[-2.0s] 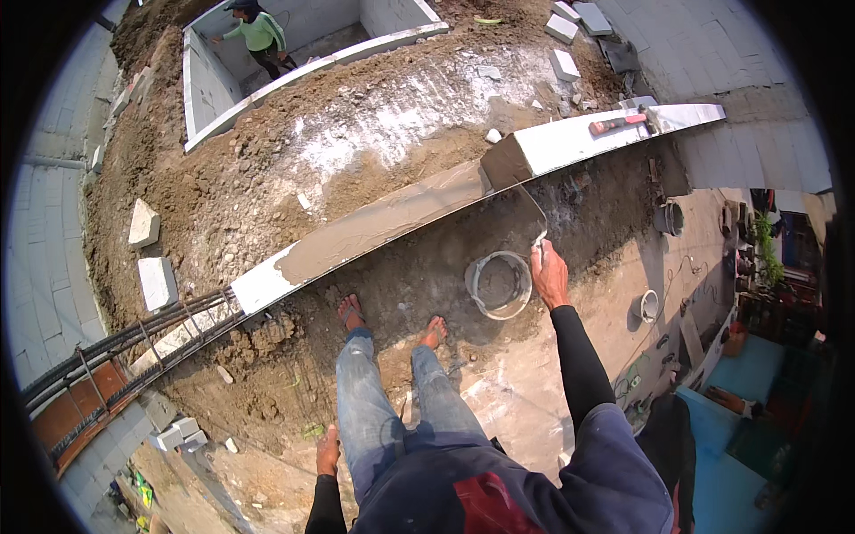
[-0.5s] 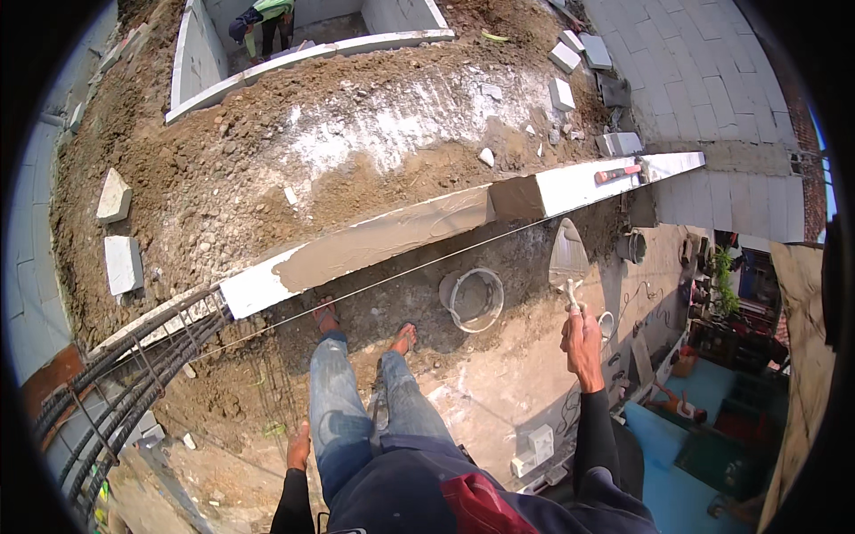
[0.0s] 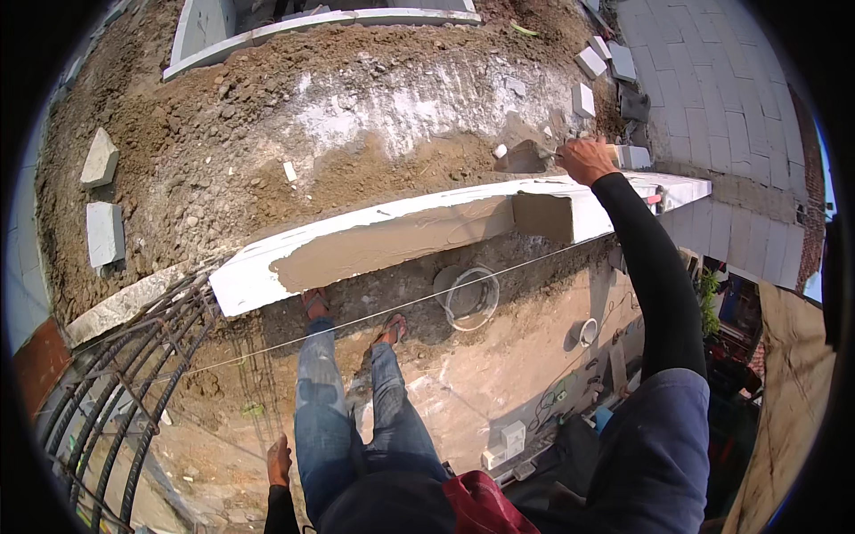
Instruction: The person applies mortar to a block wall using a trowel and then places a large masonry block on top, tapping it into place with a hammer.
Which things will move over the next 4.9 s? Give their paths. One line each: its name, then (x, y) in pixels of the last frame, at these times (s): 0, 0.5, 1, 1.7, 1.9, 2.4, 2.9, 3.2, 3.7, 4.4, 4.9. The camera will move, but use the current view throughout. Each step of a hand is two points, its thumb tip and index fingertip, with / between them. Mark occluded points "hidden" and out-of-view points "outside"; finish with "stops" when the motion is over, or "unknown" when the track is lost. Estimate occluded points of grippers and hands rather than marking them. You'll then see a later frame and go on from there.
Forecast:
steel trowel with wooden handle: (532, 158) (564, 172) (570, 301) (456, 237) (435, 234) (446, 327) (463, 320) stops
left hand: (282, 434)/(288, 442) (292, 422)/(300, 439) (297, 418)/(292, 418) (307, 484)/(299, 483) (298, 478)/(288, 476) (289, 466)/(273, 461) (312, 470)/(293, 463) (357, 464)/(325, 453) (337, 445)/(317, 435) (347, 513)/(340, 516) (365, 464)/(352, 458)
right hand: (563, 161)/(567, 156) (600, 173)/(601, 165) (583, 342)/(581, 338) (460, 277)/(464, 269) (436, 269)/(425, 266) (441, 342)/(443, 344) (459, 337)/(463, 343) (437, 399)/(438, 406) (461, 412)/(464, 409) (464, 319)/(468, 311) (474, 308)/(485, 296)

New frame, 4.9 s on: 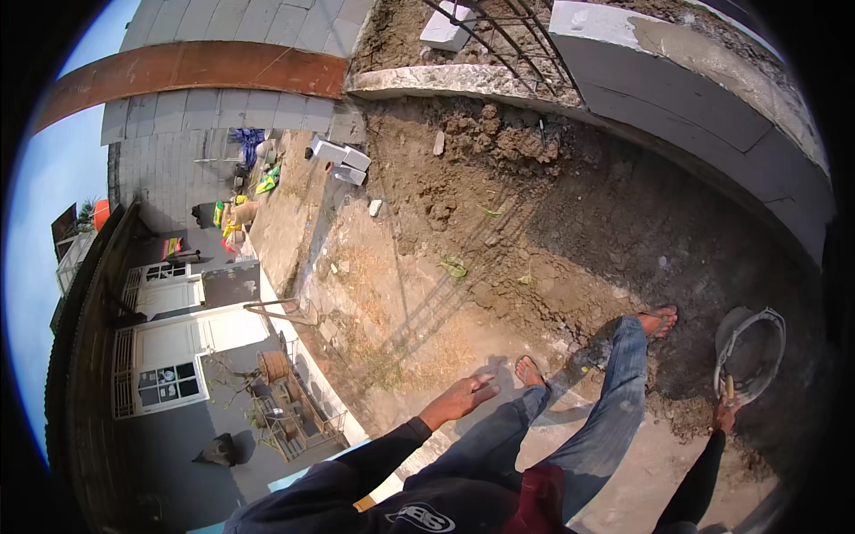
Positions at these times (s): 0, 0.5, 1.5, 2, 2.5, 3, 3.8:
left hand: (496, 389)/(493, 374) (433, 428)/(435, 429) (374, 437)/(373, 441) (341, 385)/(344, 389) (294, 298)/(299, 298) (303, 264)/(308, 267) (266, 156)/(272, 156)
right hand: (730, 396)/(744, 397) (621, 441)/(624, 433) (291, 279)/(298, 273) (344, 259)/(352, 255) (348, 244)/(356, 251) (296, 152)/(304, 150) (307, 155)/(314, 153)

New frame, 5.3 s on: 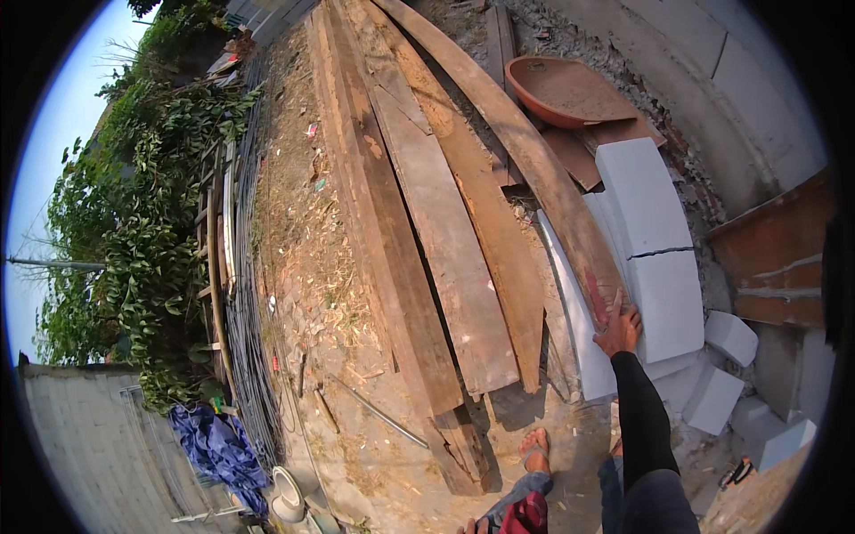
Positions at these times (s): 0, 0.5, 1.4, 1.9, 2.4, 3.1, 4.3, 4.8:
long wooden plank with red paint stain: (524, 144) (558, 199) (554, 203) (561, 213) (559, 227) (544, 183) (511, 231) (520, 241)
left hand: outside/(485, 519) outside/(491, 525) (533, 528)/(508, 511) (593, 305)/(578, 312) (595, 267)/(563, 271) (605, 280)/(555, 279) (548, 346)/(554, 348) (545, 396)/(539, 402)
right hand: (598, 339)/(625, 291) (596, 334)/(629, 289) (583, 426)/(598, 421) (628, 345)/(617, 354) (622, 330)/(622, 344) (593, 350)/(618, 304) (588, 382)/(614, 348) (582, 351)/(587, 350)

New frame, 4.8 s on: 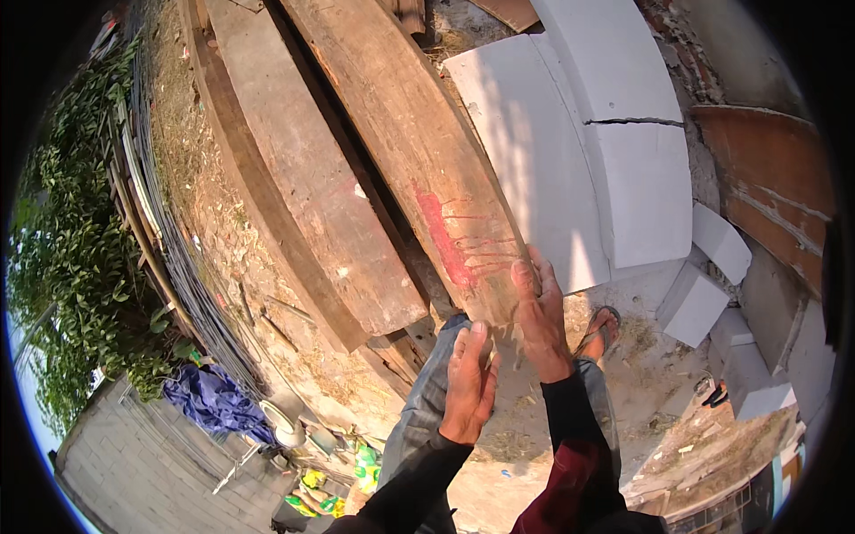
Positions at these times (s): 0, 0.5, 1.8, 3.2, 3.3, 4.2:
long wooden plank with red paint stain: (394, 113) (482, 125) (444, 122) (389, 116) (383, 114) hidden
large white masonry block: (534, 160) (534, 160) (531, 183) (547, 150) (551, 145) (658, 517)
left hand: (468, 328)/(469, 322) (518, 211)/(504, 180) (498, 217)/(482, 202) (516, 213)/(496, 203) (517, 210)/(497, 200) (480, 438)/(480, 402)
right hand: (514, 267)/(526, 250) (514, 268)/(520, 252) (611, 292)/(576, 278) (609, 277)/(631, 198) (618, 272)/(640, 189) outside

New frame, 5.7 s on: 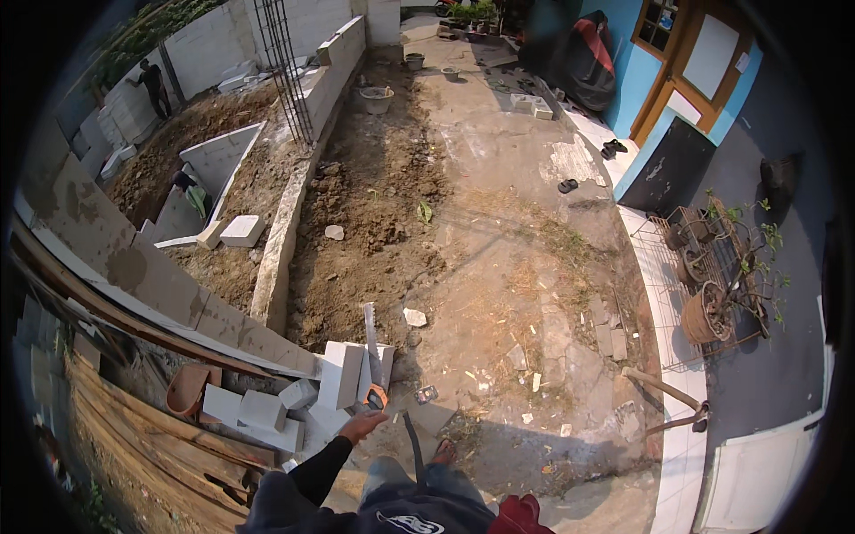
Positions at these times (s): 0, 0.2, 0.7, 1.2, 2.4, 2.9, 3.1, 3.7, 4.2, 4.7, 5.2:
large white masonry block: hidden (510, 467) (544, 355) hidden (483, 117) (432, 72) (413, 62) (332, 21) (293, 36) (299, 59) (304, 65)
left hand: (382, 416)/(382, 416) (381, 350)/(372, 346) (416, 242)/(405, 239) (359, 233)/(343, 236) (406, 127)/(392, 123) (426, 93)/(422, 80) (408, 82)/(405, 74) (323, 34)/(311, 29) (292, 44)/(275, 41) (302, 65)/(283, 65) (308, 71)/(289, 71)
right hand: (492, 494)/(513, 484) (511, 474)/(530, 465) (525, 349)/(540, 343) (530, 246)/(540, 244) (502, 114)/(498, 110) (452, 50)/(444, 55) (435, 37)/(424, 44) (361, 11)/(341, 11) (309, 31)/(291, 29) (315, 54)/(296, 55) (320, 58)/(301, 59)

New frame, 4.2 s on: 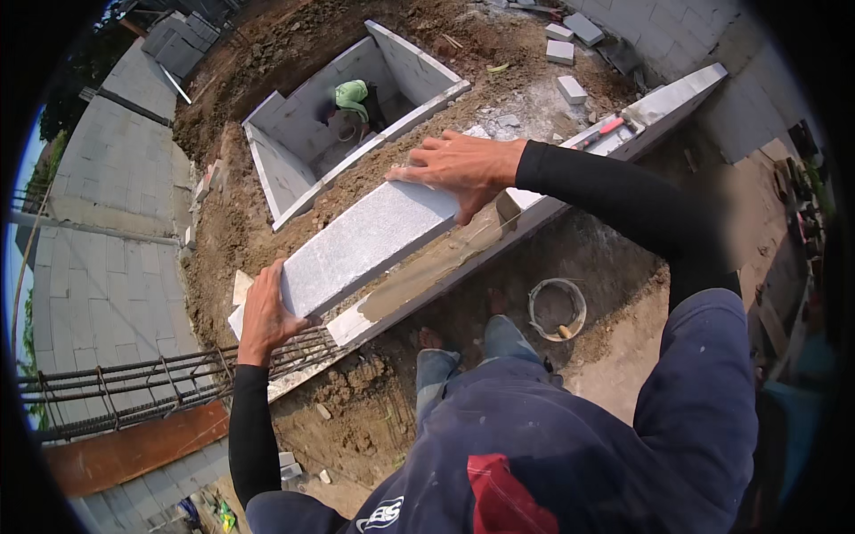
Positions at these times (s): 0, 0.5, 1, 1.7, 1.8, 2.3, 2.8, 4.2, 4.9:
large white masonry block: (367, 240) (398, 263) (418, 263) (428, 264) (429, 265) (436, 263) (436, 263) (432, 273) (411, 273)
red-handled hammer: (605, 131) (605, 131) (605, 131) (605, 131) (605, 131) (605, 131) (602, 140) (472, 252) (377, 239)
left hand: (312, 324)/(282, 263) (365, 321)/(341, 270) (388, 320)/(364, 273) (397, 322)/(373, 274) (397, 322)/(373, 274) (397, 322)/(372, 275) (397, 324)/(370, 274) (384, 351)/(346, 331) (388, 319)/(351, 321)
right hand: (462, 218)/(393, 177) (476, 243)/(424, 211) (491, 246)/(443, 218) (492, 251)/(448, 223) (492, 251)/(448, 223) (496, 188)/(495, 149) (587, 145)/(603, 161) (496, 282)/(501, 289) (383, 234)/(385, 229)

